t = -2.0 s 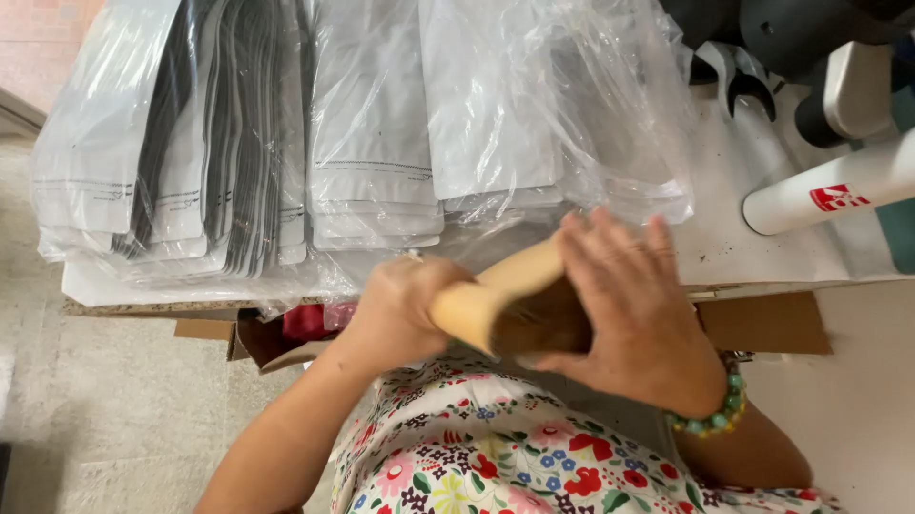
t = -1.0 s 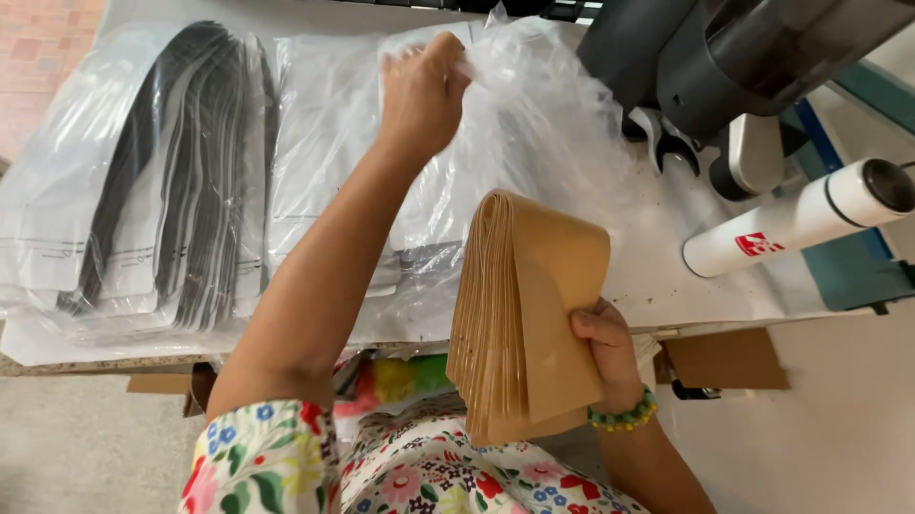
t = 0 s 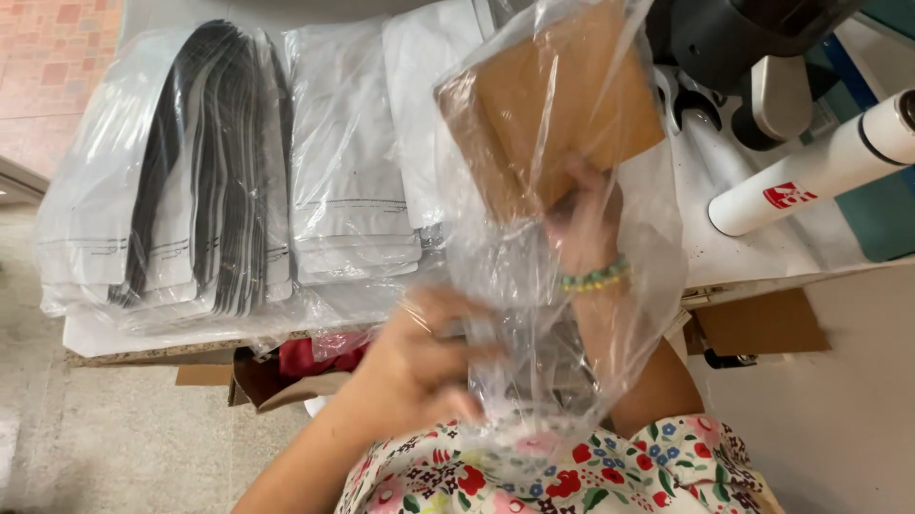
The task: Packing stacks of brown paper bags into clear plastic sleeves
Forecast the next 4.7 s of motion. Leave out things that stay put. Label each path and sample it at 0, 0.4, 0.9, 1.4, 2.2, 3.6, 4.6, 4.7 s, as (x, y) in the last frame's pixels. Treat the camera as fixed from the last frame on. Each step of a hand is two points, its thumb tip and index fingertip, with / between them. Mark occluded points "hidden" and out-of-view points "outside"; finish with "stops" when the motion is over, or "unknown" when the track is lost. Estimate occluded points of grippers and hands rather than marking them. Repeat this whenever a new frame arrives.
folded stack of brown paper bags: (550, 111) (477, 157) (468, 135) (426, 154) (403, 128) (404, 123) (391, 118) (390, 116)
clear plastic sleeve: (565, 221) (525, 233) (498, 230) (460, 248) (480, 215) (524, 193) (448, 197) (445, 192)
left hand: (485, 434)/(513, 362) (449, 255)/(425, 198) (417, 278)/(390, 294) (534, 329)/(529, 254) (527, 310)/(516, 252) (443, 242)/(461, 203) (356, 285)/(359, 234) (344, 276)/(357, 254)
right hand: (573, 168)/(574, 160) (518, 195)/(523, 209) (506, 163)/(497, 136) (491, 171)/(495, 168) (463, 138)/(483, 141) (649, 175)/(698, 149) (421, 214)/(383, 156) (424, 205)/(387, 159)

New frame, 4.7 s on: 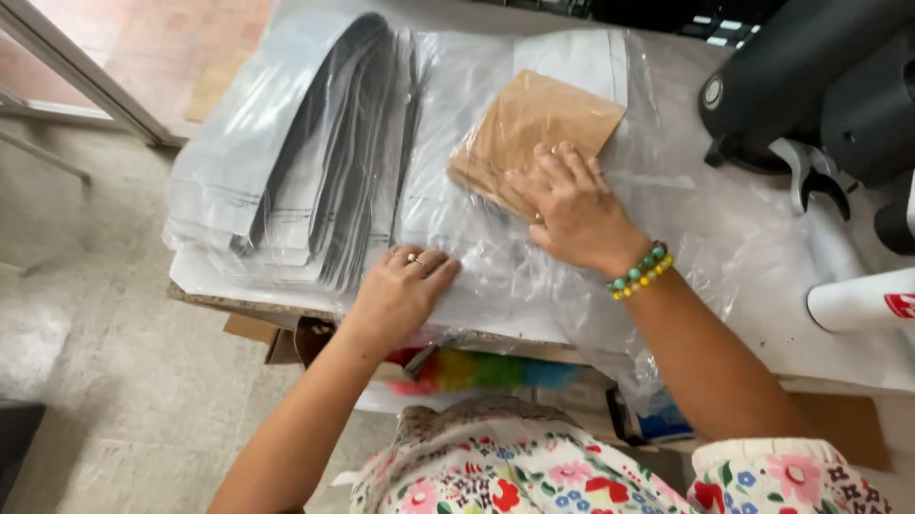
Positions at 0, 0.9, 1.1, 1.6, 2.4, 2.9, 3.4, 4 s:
folded stack of brown paper bags: (538, 140) (536, 158) (540, 166) (540, 166) (540, 166) (540, 166) (529, 175) (543, 176)
clear plastic sleeve: (593, 228) (594, 231) (587, 238) (605, 248) (608, 263) (607, 258) (588, 259) (617, 256)
left hand: (444, 280)/(462, 262) (427, 269)/(418, 275) (440, 307)/(445, 276) (424, 296)/(436, 296) (407, 303)/(414, 303) (431, 308)/(429, 308) (443, 280)/(448, 281) (526, 142)/(511, 153)
right hand: (534, 229)/(512, 178) (565, 257)/(538, 207) (605, 300)/(617, 233) (655, 404)/(663, 385) (848, 426)/(838, 434) (728, 368)/(770, 303) (501, 258)/(488, 190) (642, 319)/(648, 311)

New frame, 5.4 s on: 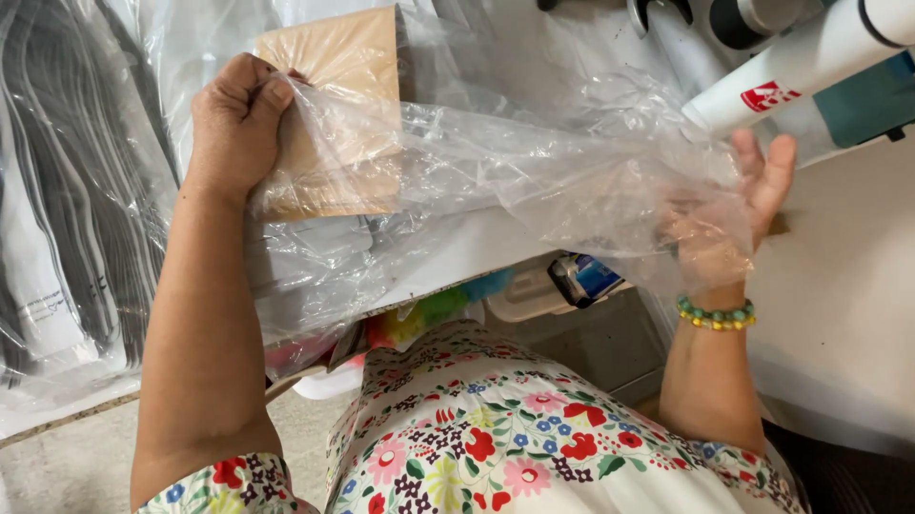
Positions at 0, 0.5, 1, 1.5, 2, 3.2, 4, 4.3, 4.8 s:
clear plastic sleeve: (500, 164) (488, 162) (473, 159) (469, 195) (458, 201) (446, 220) (476, 200) (486, 198) (475, 194)
left hand: (282, 89)/(280, 95) (270, 89)/(271, 102) (201, 271)/(208, 284) (253, 352)/(256, 351) (243, 358)/(256, 348) (387, 326)/(387, 324) (437, 107)/(415, 28) (441, 122)/(422, 42) (421, 162)/(394, 74)
right hand: (697, 201)/(783, 148) (708, 204)/(703, 203) (718, 241)/(738, 240) (755, 289)/(756, 278) (735, 327)/(799, 284) (665, 380)/(661, 358) (617, 128)/(606, 106) (699, 125)/(698, 120) (534, 276)/(503, 243)

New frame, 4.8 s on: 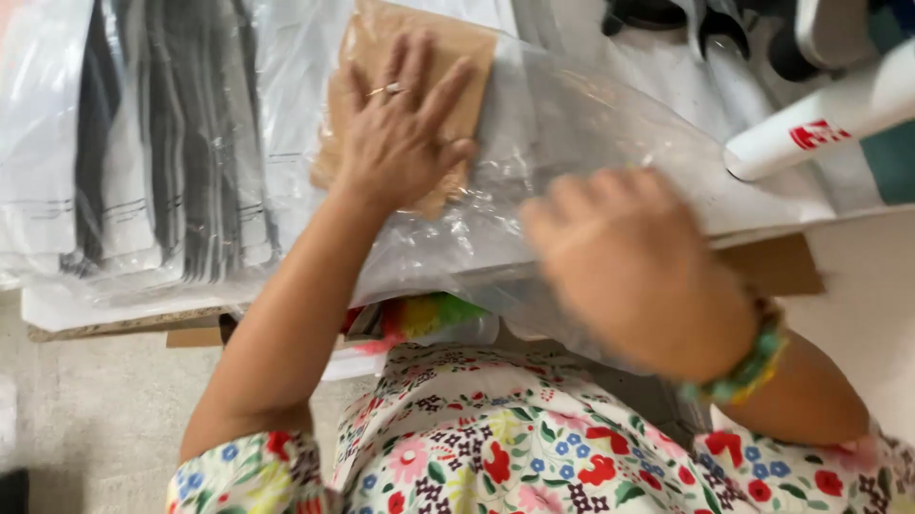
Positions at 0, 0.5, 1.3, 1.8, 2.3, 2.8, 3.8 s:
folded stack of brown paper bags: (407, 103) (409, 105) (412, 102) (414, 82) (420, 104) (412, 111) (384, 112)
clear plastic sleeve: (522, 178) (517, 158) (464, 193) (466, 181) (493, 194) (512, 178) (457, 180)
left hand: (479, 139)/(468, 59) (421, 168)/(378, 83) (283, 235)/(278, 177) (328, 161)/(318, 129) (340, 92)/(333, 83) (347, 82)/(342, 75) (282, 298)/(284, 297)
right hand: (570, 251)/(545, 215) (274, 393)/(292, 382) (411, 195)/(369, 134) (416, 189)/(376, 137) (442, 196)/(450, 173) (504, 126)/(505, 135) (605, 356)/(602, 344)

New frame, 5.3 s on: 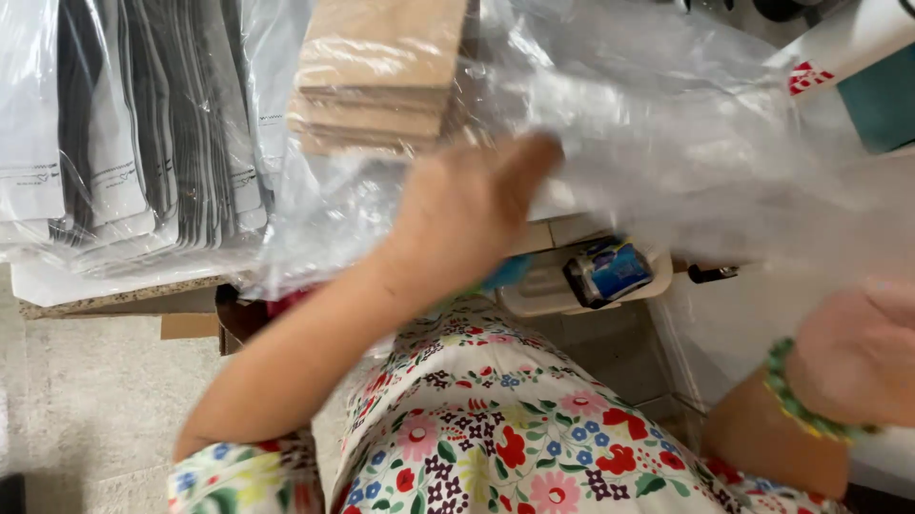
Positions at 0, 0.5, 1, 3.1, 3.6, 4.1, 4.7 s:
folded stack of brown paper bags: (379, 69) (359, 7) (372, 44) (467, 112) (449, 131) (432, 136) (410, 118)
clear plastic sleeve: (572, 136) outside outside (376, 104) (346, 125) (336, 84) (415, 61)
left hand: (521, 147)/(554, 151) outside outside (298, 44)/(348, 52) (349, 27)/(391, 20) (221, 53)/(197, 66) (535, 216)/(544, 141)
right hand: outside (513, 64)/outside outside (509, 32)/(528, 13) (495, 68)/(504, 68) (490, 64)/(506, 72) (535, 60)/(549, 52)

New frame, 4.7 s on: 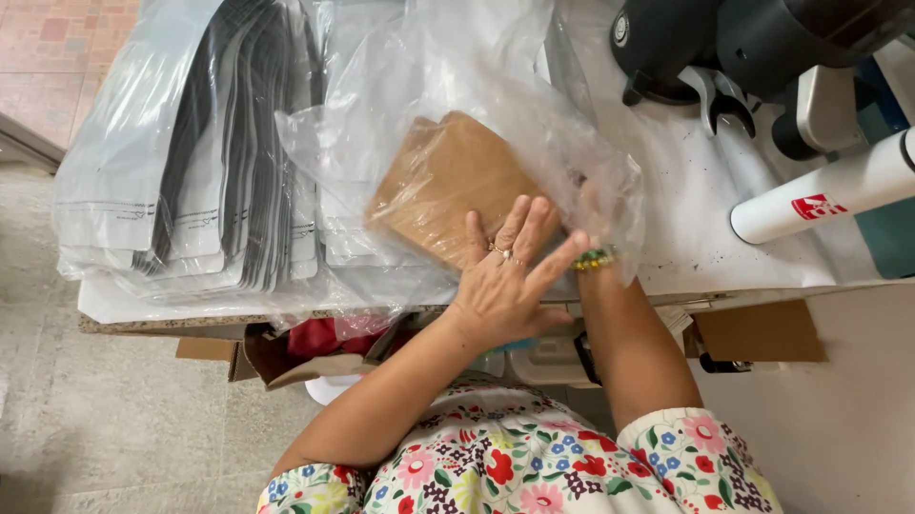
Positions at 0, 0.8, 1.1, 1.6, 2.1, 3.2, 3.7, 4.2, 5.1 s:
folded stack of brown paper bags: (457, 193) (453, 179) (442, 184) (441, 198) (432, 185) (445, 202) (443, 198) (442, 207) (422, 185)
clear plastic sleeve: (472, 150) (558, 126) (506, 129) (511, 132) (479, 123) (485, 117) (463, 121) (489, 136) (463, 114)
left hand: (565, 301)/(582, 240) (507, 258)/(505, 193) (503, 240)/(501, 169) (356, 69)/(348, 54) (351, 69)/(335, 68) (457, 110)/(413, 76) (465, 116)/(412, 78) (456, 118)/(407, 88) (387, 128)/(413, 135)
right hand: (576, 158)/(590, 153) (768, 87)/(838, 36) (634, 51)/(633, 17) (422, 188)/(423, 117) (416, 216)/(404, 135) (452, 131)/(448, 126) (529, 11)/(533, 10) (509, 303)/(465, 202) (494, 225)/(408, 168)

